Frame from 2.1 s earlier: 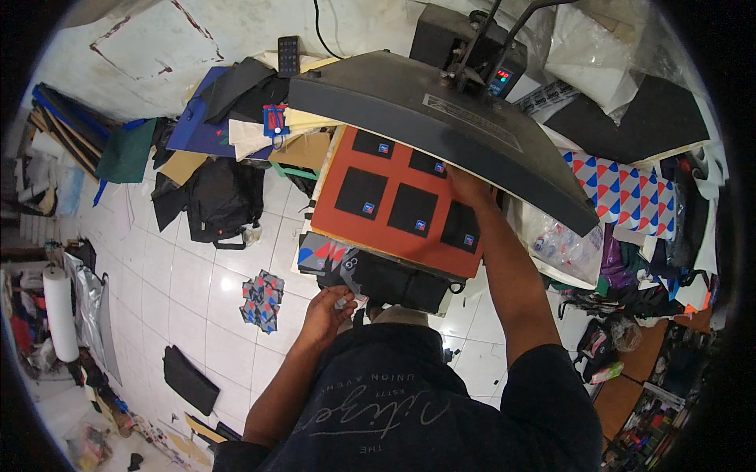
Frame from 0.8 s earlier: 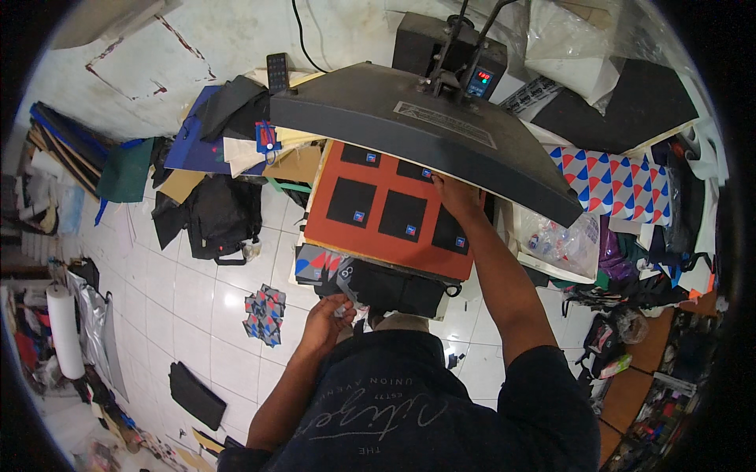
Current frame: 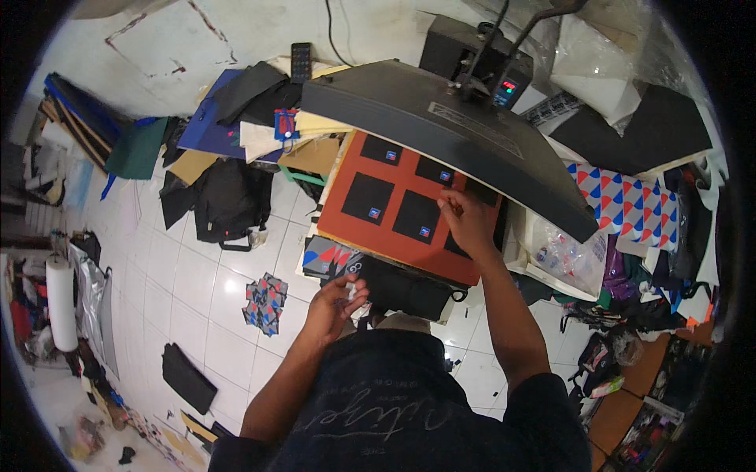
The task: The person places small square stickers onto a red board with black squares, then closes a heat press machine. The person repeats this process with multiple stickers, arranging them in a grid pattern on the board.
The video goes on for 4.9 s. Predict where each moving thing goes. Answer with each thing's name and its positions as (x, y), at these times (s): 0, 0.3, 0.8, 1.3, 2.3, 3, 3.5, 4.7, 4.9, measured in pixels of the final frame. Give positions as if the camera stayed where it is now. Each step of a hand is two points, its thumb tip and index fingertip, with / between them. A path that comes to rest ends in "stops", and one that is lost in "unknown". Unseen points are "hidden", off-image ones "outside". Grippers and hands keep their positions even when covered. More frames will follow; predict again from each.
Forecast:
bunch of small stickers: (352, 289) (363, 268) (373, 273) (376, 276) (383, 285) (353, 296) (354, 300) stops
left hand: (347, 291)/(354, 278) (360, 271)/(363, 259) (369, 267)/(370, 263) (370, 266)/(377, 263) (381, 274)/(385, 274) (350, 285)/(353, 286) stops
right hand: (442, 204)/(445, 196) (398, 259)/(395, 249) (385, 277)/(383, 273) (398, 274)/(398, 267) (398, 278)/(399, 278) (494, 193)/(500, 184) stops

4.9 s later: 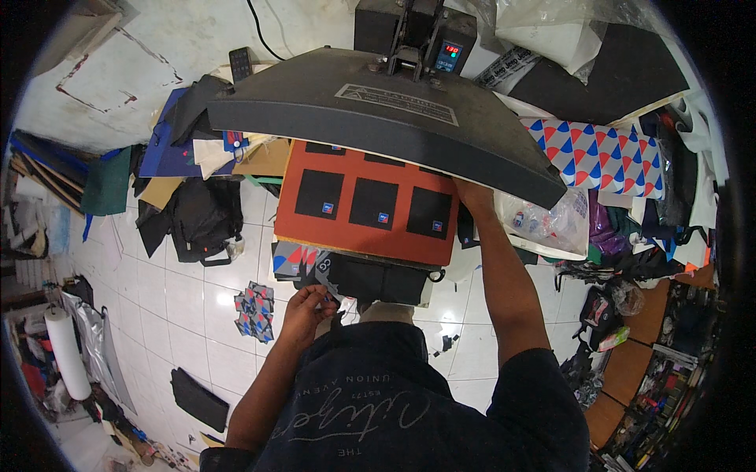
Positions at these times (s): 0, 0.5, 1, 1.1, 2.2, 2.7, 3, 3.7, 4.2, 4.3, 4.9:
heat press lid with lever handle: (390, 111) (390, 111) (390, 111) (390, 111) (390, 111) (390, 111) (390, 111) (390, 111) (397, 99) (403, 98) (362, 160)
bunch of small stickers: (323, 303) (320, 305) (322, 303) (322, 302) (343, 320) (467, 256) hidden hidden hidden hidden hidden
left hand: (322, 290)/(323, 291) (321, 290)/(322, 292) (322, 290)/(324, 291) (321, 289)/(324, 291) (343, 307)/(349, 302) (471, 235)/(481, 242) (527, 194)/(521, 199) (460, 299)/(461, 293) (287, 392)/(288, 392) (279, 382)/(280, 383) (276, 326)/(279, 324)
right hand: (454, 169)/(464, 157) (457, 168)/(463, 158) (460, 173)/(468, 162) (460, 174)/(470, 162) (412, 330)/(413, 323) (480, 330)/(481, 323) (523, 328)/(523, 325) (599, 235)/(599, 236) unknown

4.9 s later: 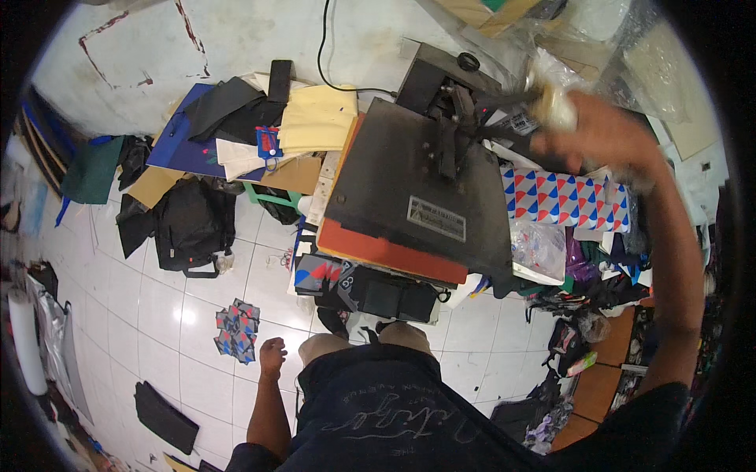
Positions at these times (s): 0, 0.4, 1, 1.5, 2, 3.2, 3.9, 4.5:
heat press lid with lever handle: (423, 189) (397, 195) (408, 195) (412, 201) (404, 207) (409, 193) (412, 196) (404, 195)
left hand: (280, 341)/(282, 340) (277, 342)/(276, 342) (502, 263)/(495, 227) (482, 259)/(472, 231) (466, 238)/(455, 219) (472, 233)/(460, 222) (475, 234)/(462, 221) (468, 231)/(458, 216)
right hand: (536, 147)/(551, 130) (435, 287)/(440, 266) (427, 303)/(437, 283) (418, 283)/(428, 259) (410, 275)/(417, 260) (405, 264)/(416, 244) (411, 263)/(422, 241) (409, 265)/(418, 247)

